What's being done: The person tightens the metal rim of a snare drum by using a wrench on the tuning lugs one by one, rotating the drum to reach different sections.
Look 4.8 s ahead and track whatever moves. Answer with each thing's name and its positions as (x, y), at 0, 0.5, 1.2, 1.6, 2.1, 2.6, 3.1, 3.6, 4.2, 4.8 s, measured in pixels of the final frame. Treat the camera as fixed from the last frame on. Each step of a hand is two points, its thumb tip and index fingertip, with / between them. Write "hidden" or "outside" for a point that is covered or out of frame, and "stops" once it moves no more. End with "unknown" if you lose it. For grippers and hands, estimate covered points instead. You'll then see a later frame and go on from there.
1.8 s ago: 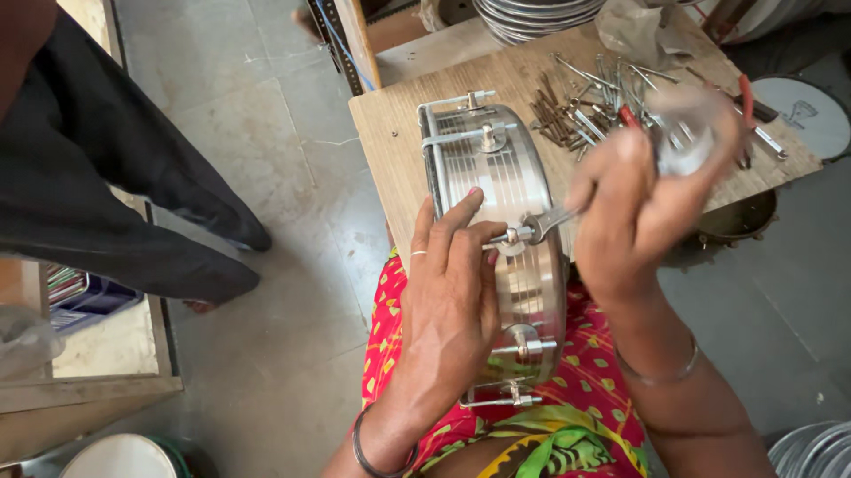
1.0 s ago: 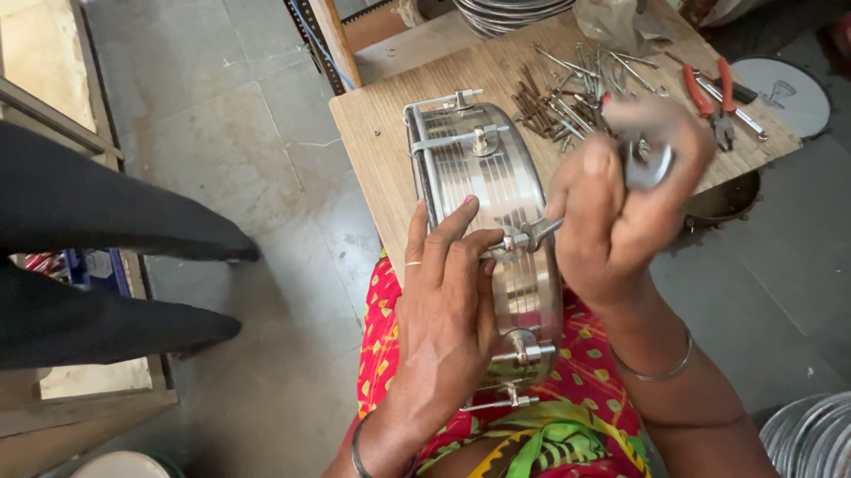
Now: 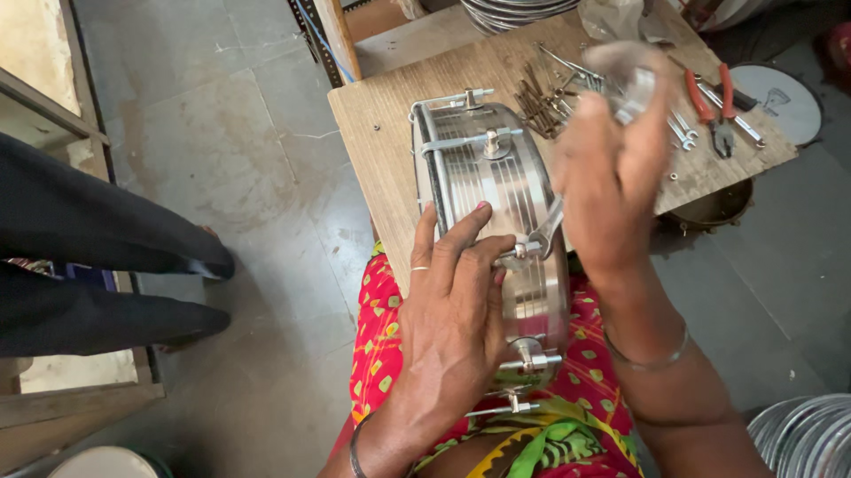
metal snare drum: (495, 250) (503, 259) (500, 276) (488, 282) (452, 228) (470, 206) (469, 217) (471, 223) (472, 225) (477, 221)
steel open-ended wrench: (585, 170) (654, 183) hidden hidden hidden hidden (550, 212) (632, 266) (555, 244) (575, 311)
left hand: (491, 278)/(504, 238) (506, 269)/(509, 236) (493, 201)/(492, 159) (476, 229)/(478, 189) (411, 225)/(407, 207) (459, 221)/(449, 200) (432, 180)/(427, 130) (451, 220)/(441, 164) (460, 232)/(452, 181) (462, 237)/(459, 185)
right hand: (606, 104)/(612, 69) (684, 116)/(695, 77) (491, 324)/(485, 318) (480, 311)/(473, 307) (495, 244)/(487, 243) (489, 211)/(483, 214) (544, 211)/(547, 215) (665, 237)/(687, 177) (555, 186)/(556, 171) (574, 281)/(607, 261)

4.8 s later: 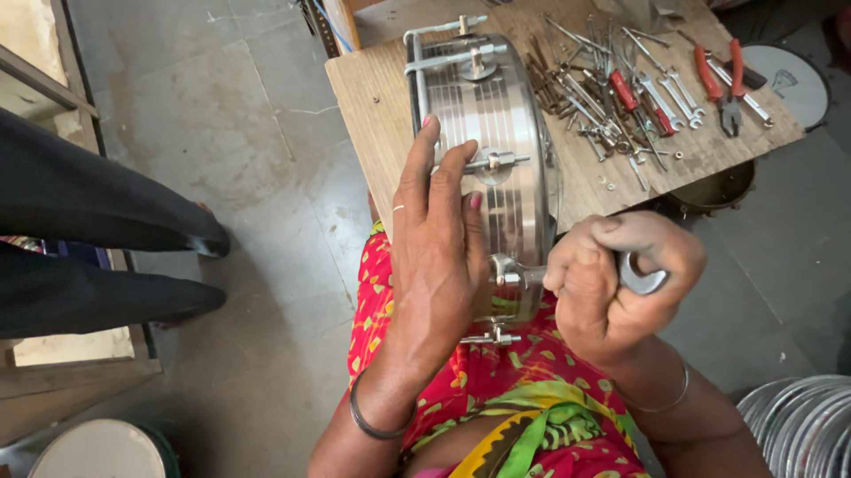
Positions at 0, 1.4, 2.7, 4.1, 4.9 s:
metal snare drum: (484, 183) (480, 188) (471, 183) (474, 198) (476, 204)
steel open-ended wrench: (585, 274) (560, 212) (557, 109) (587, 143) (597, 195)
left hand: (467, 201)/(467, 144) (468, 203)/(468, 146) (456, 219)/(455, 166) (461, 222)/(458, 165) (483, 87)/(455, 47)
right hand: (586, 243)/(621, 221) (548, 163)/(563, 126) (550, 30)/outside (590, 88)/(590, 80) (602, 182)/(592, 178)

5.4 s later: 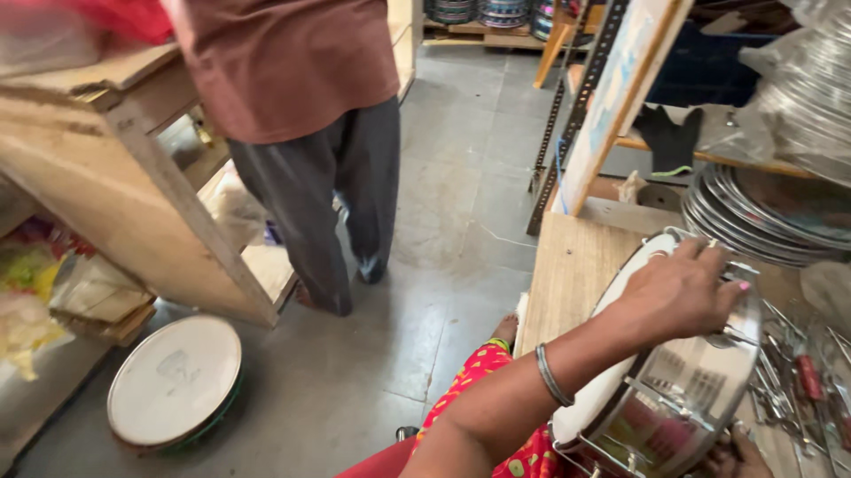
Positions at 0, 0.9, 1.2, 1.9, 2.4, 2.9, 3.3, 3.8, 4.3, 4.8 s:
metal snare drum: (661, 365) (662, 380) (657, 382) (704, 335) (721, 346) (729, 350) (736, 351) (732, 360) (740, 359) (740, 352)
steel open-ended wrench: hidden hidden hidden (697, 431) outside outside (840, 366) outside outside outside
left hand: (744, 286)/(718, 254) (701, 294)/(693, 274) (698, 319)/(706, 310) (678, 314)/(693, 305) (697, 344)/(717, 329) (719, 365)/(738, 346) (706, 380)/(731, 366) (706, 372)/(722, 356) (719, 382)/(734, 363) (711, 370)/(732, 353)
right hand: (730, 398)/(717, 394) (640, 459)/(623, 449) (644, 449)/(624, 436) (697, 431)/(695, 438) outside outside outside outside outside outside

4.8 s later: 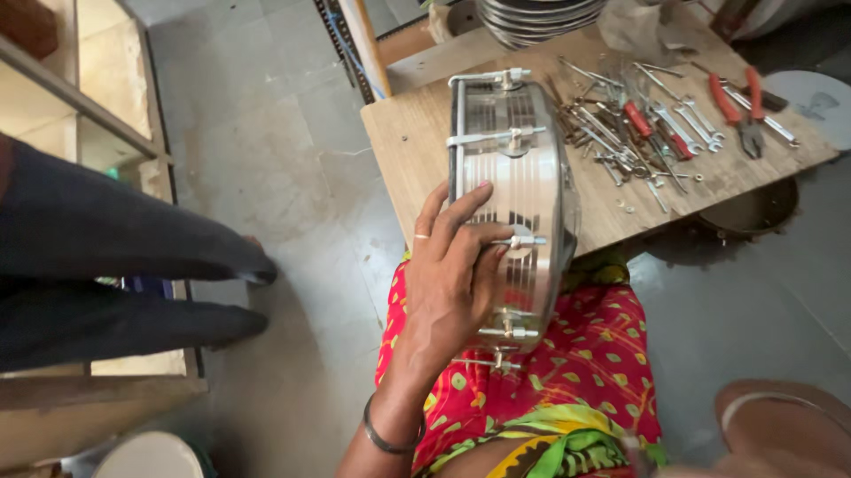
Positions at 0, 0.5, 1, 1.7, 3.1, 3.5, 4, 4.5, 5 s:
metal snare drum: (511, 219) (514, 221) (516, 223) (519, 223) (511, 247) (512, 249) (513, 244) (511, 240) (509, 258)
steel open-ended wrench: (638, 458) (709, 275) (632, 259) (638, 263) (632, 190) (609, 162) (638, 244) (624, 192) (622, 172)
left hand: (500, 248)/(502, 228) (520, 254)/(522, 236) (523, 271)/(530, 250) (525, 281)/(526, 262) (519, 251)/(503, 235) (524, 263)/(507, 244) (523, 266)/(506, 245) (519, 266)/(502, 245) (519, 266)/(501, 250)
right hand: (718, 243)/(727, 222) (760, 230)/(774, 208) (644, 224)/(677, 202) (663, 216)/(693, 194) (628, 113)/(634, 97) (605, 86)/(596, 81) (670, 198)/(701, 176) (621, 136)/(646, 98) (629, 92)/(636, 71)

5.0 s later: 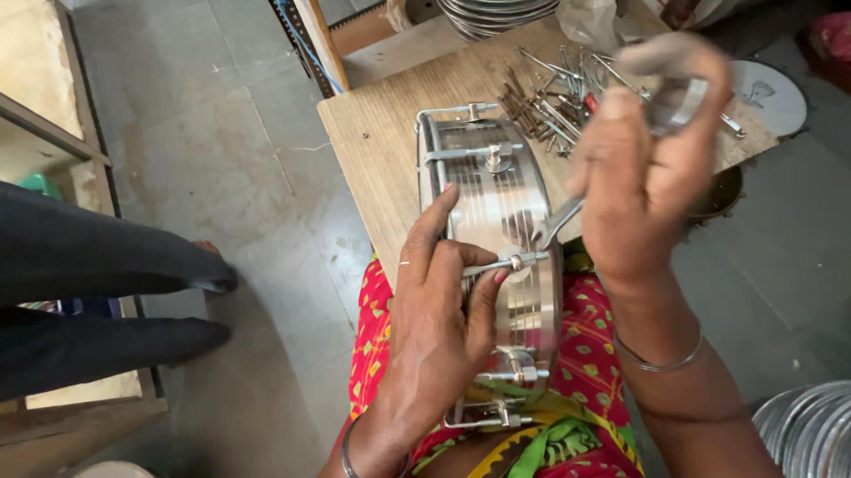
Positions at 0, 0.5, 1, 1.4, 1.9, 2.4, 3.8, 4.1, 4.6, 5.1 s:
metal snare drum: (492, 266) (495, 262) (488, 270) (478, 277) (469, 276) (469, 206) (491, 232) (494, 232) stops
steel open-ended wrench: (609, 173) (604, 209) (713, 184) (559, 272) hidden hidden (614, 248) (606, 228) (613, 243) (576, 194)
left hand: (502, 272)/(483, 257) (499, 275)/(482, 258) (489, 284)/(470, 255) (454, 232)/(440, 169) (429, 199)/(420, 172) (449, 201)/(437, 189) (490, 269)/(470, 255) (483, 270)/(468, 254) (479, 256)/(467, 241) (475, 267)/(468, 253)
right hand: (616, 85)/(623, 62) (605, 147)/(631, 108) (755, 111)/(763, 89) (554, 272)/(542, 265) (512, 321)/(498, 320) (490, 230)/(469, 232) (642, 210)/(674, 183) (627, 169)/(650, 155) (639, 206)/(675, 188) (585, 126)/(593, 113)

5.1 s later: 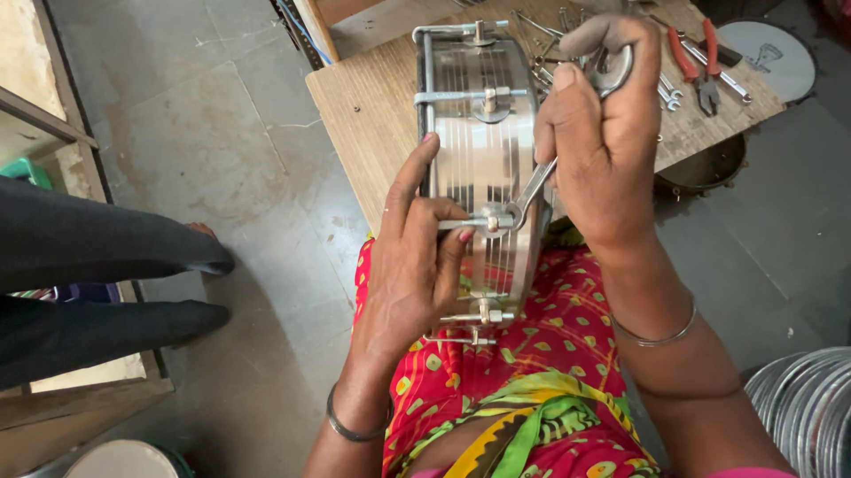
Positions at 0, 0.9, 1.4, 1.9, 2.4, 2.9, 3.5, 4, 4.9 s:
metal snare drum: (481, 186) (482, 189) (481, 185) (477, 192) (443, 211) (441, 188) (499, 183) (523, 187) (499, 183)
steel open-ended wrench: (561, 149) (564, 157) (587, 204) (580, 155) (539, 319) (529, 313) (577, 226) (638, 210) (598, 153)
left hand: (462, 229)/(453, 214) (467, 236)/(459, 219) (466, 226)/(455, 213) (465, 239)/(454, 222) (413, 189)/(398, 141) (434, 179)/(413, 131) (492, 128)/(487, 49) (533, 103)/(534, 62) (485, 116)/(488, 65)
right hand: (570, 76)/(578, 62) (567, 85)/(575, 64) (621, 154)/(640, 129) (589, 90)/(584, 80) (520, 278)/(518, 291) (503, 268)/(490, 276) (584, 192)/(568, 178) (665, 166)/(652, 149) (632, 95)/(637, 70)

